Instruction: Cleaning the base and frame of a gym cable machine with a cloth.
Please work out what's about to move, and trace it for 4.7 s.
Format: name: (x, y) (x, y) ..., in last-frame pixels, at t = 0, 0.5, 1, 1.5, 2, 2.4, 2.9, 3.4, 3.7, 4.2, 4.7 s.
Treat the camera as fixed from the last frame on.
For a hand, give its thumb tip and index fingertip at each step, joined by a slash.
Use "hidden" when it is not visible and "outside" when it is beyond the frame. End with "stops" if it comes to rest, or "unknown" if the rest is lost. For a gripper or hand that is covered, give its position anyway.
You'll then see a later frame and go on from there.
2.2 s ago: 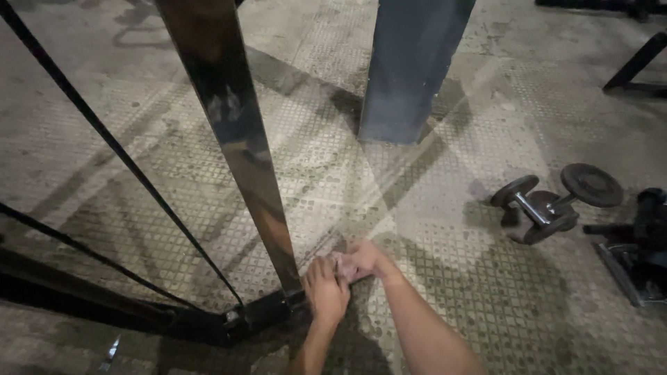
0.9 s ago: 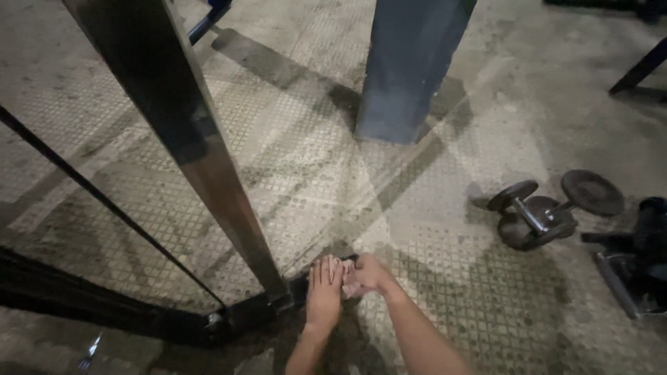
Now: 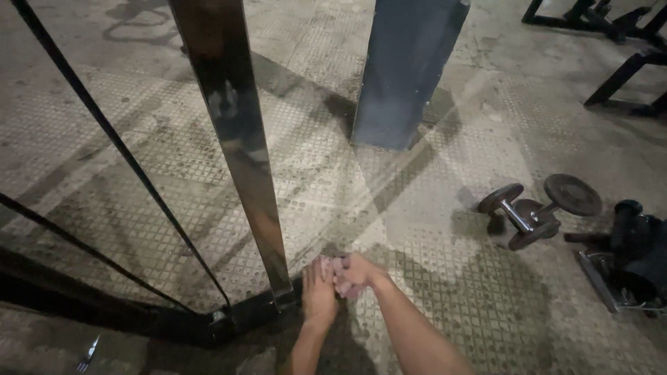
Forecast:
pink cleaning cloth: (341, 276) (336, 277) (339, 276) (334, 275) (333, 278) (333, 276) (337, 281) (330, 281) (330, 294) (301, 306) (281, 295)
left hand: (333, 288)/(331, 262) (329, 282)/(323, 260) (334, 284)/(329, 262) (330, 281)/(319, 256) (333, 293)/(324, 263) (335, 287)/(324, 257) (341, 293)/(323, 263) (320, 292)/(312, 268) (315, 306)/(311, 283) (283, 322)/(277, 314) (278, 296)/(279, 291)
right hand: (337, 280)/(335, 279) (332, 285)/(338, 279) (347, 295)/(337, 281) (329, 278)/(330, 279) (331, 281)/(330, 280) (330, 279)/(329, 277) (337, 285)/(334, 281) (331, 289)/(326, 286) (326, 296)/(327, 297) (311, 302)/(307, 300) (321, 303)/(321, 300)

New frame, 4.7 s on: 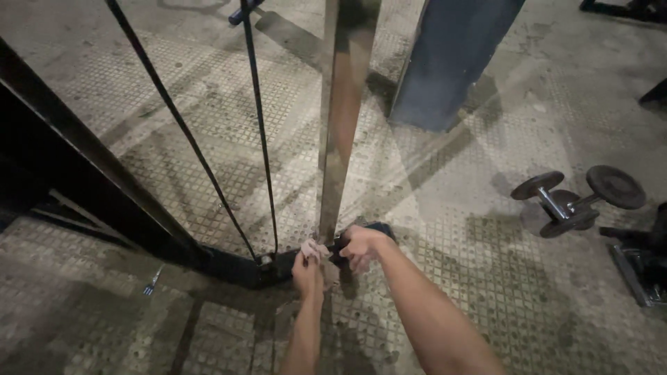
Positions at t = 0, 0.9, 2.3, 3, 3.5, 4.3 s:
pink cleaning cloth: (314, 251) (303, 254) (307, 263) (303, 260) (305, 259) (326, 258)
left hand: (311, 251)/(311, 248) (316, 264)/(313, 259) (332, 266)/(316, 260) (328, 259)/(317, 258) (326, 263)/(316, 257) (340, 261)/(339, 252)
right hand: (352, 261)/(351, 259) (347, 267)/(344, 262) (338, 274)/(335, 272) (338, 272)/(343, 271) (335, 273)/(343, 271) (349, 277)/(354, 278)

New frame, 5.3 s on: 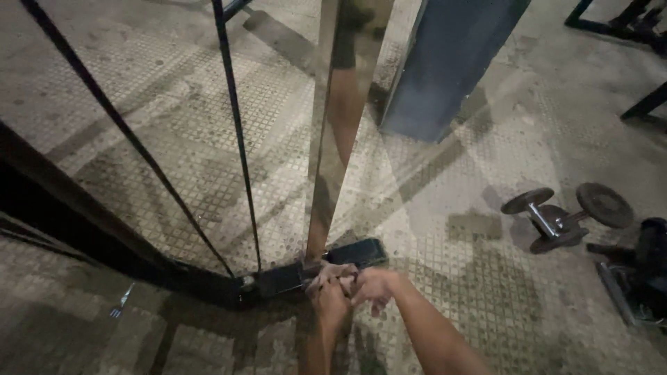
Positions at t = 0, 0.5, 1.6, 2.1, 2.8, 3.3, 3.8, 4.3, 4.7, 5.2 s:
pink cleaning cloth: (331, 274) (361, 262) (393, 253) (386, 251) (378, 253) (369, 261) (375, 272) (370, 261) (372, 249) (366, 257)
left hand: (351, 292)/(332, 268) (359, 247)/(360, 247) (401, 232)/(387, 212) (372, 219)/(376, 216) (369, 231)/(374, 228) (365, 241)/(370, 235) (354, 231)/(357, 235) (338, 232)/(333, 230) (339, 238)/(326, 223) (344, 238)/(343, 236)
right hand: (352, 303)/(356, 300) (366, 276)/(359, 266) (394, 238)/(383, 230) (404, 243)/(386, 241) (397, 239)/(393, 239) (376, 255)/(374, 248) (382, 248)/(386, 255) (407, 237)/(408, 239) (411, 228)/(412, 229) (411, 233)/(415, 232)

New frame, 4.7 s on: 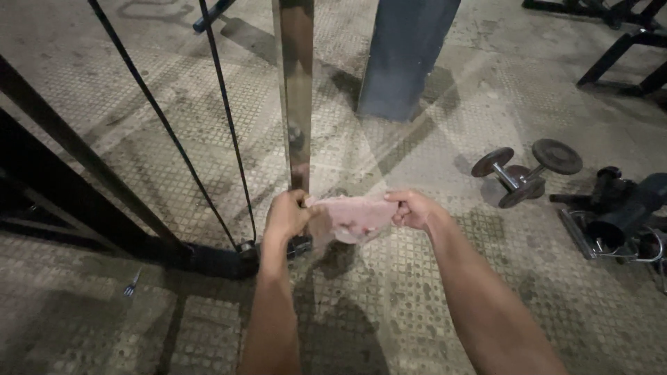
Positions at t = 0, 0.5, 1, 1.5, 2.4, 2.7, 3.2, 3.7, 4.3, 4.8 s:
pink cleaning cloth: (352, 219) (348, 227) (356, 228) (373, 243) (379, 245) (372, 256) (291, 233) (245, 240) (247, 216) (253, 212)
left hand: (319, 211)/(306, 199) (324, 209)/(323, 209) (335, 205)/(337, 210) (367, 222)/(358, 216) (360, 217)/(366, 221) (363, 241)/(351, 241) (259, 211)/(275, 217) (241, 233)/(250, 237) (262, 237)/(255, 209) (259, 229)/(258, 211)
right hand: (387, 195)/(389, 197) (387, 200)/(391, 200) (393, 192)/(399, 200) (377, 191)/(371, 218) (375, 247)/(364, 240) (363, 258)/(353, 253) (315, 236)/(310, 239) (249, 229)/(262, 231) (261, 230)/(260, 233) (254, 224)/(258, 238)

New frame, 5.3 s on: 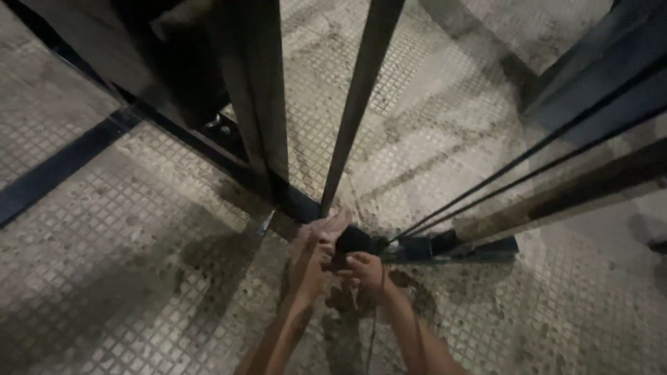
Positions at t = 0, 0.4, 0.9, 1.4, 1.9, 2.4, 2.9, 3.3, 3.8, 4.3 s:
pink cleaning cloth: (324, 230) (330, 256) (299, 208) (299, 203) (294, 210) (297, 211) (271, 198) (246, 174) (234, 144) (235, 154)
left hand: (328, 259)/(319, 233) (323, 269)/(323, 266) (308, 234)/(305, 214) (303, 228)/(303, 208) (303, 229)/(302, 211) (302, 229)/(303, 214) (283, 205)/(289, 214) (264, 175)/(248, 168) (261, 167)/(263, 167) (255, 169)/(252, 150)
right hand: (349, 255)/(345, 253) (344, 259)/(341, 262) (335, 255)/(340, 259) (330, 253)/(333, 254) (330, 251)/(337, 257) (329, 253)/(338, 259) (319, 244)/(314, 242) (311, 215)/(292, 216) (304, 204)/(292, 205) (306, 208)/(296, 205)

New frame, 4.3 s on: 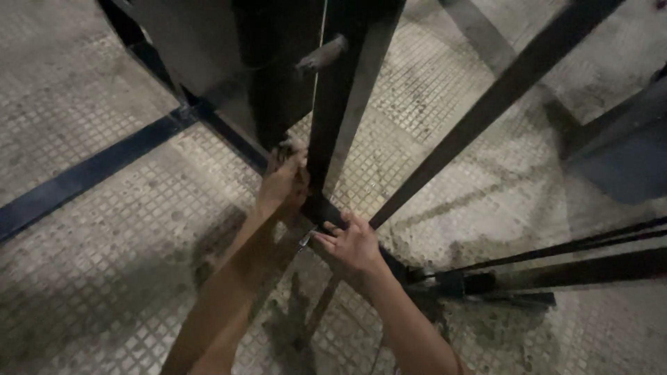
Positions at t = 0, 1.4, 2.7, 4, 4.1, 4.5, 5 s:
pink cleaning cloth: (290, 156) (299, 157) (307, 179) (316, 187) (323, 189) (293, 183) (304, 151)
left hand: (307, 173)/(305, 154) (315, 156)/(322, 155) (321, 200)/(321, 188) (331, 199)/(335, 193) (333, 196)/(337, 194) (309, 183)/(312, 204) (314, 149)/(318, 150)
right hand: (351, 215)/(339, 211) (336, 181)/(327, 191) (338, 196)/(327, 198) (349, 200)/(338, 195) (347, 200)/(334, 196) (340, 195)/(330, 202) (344, 186)/(331, 187)

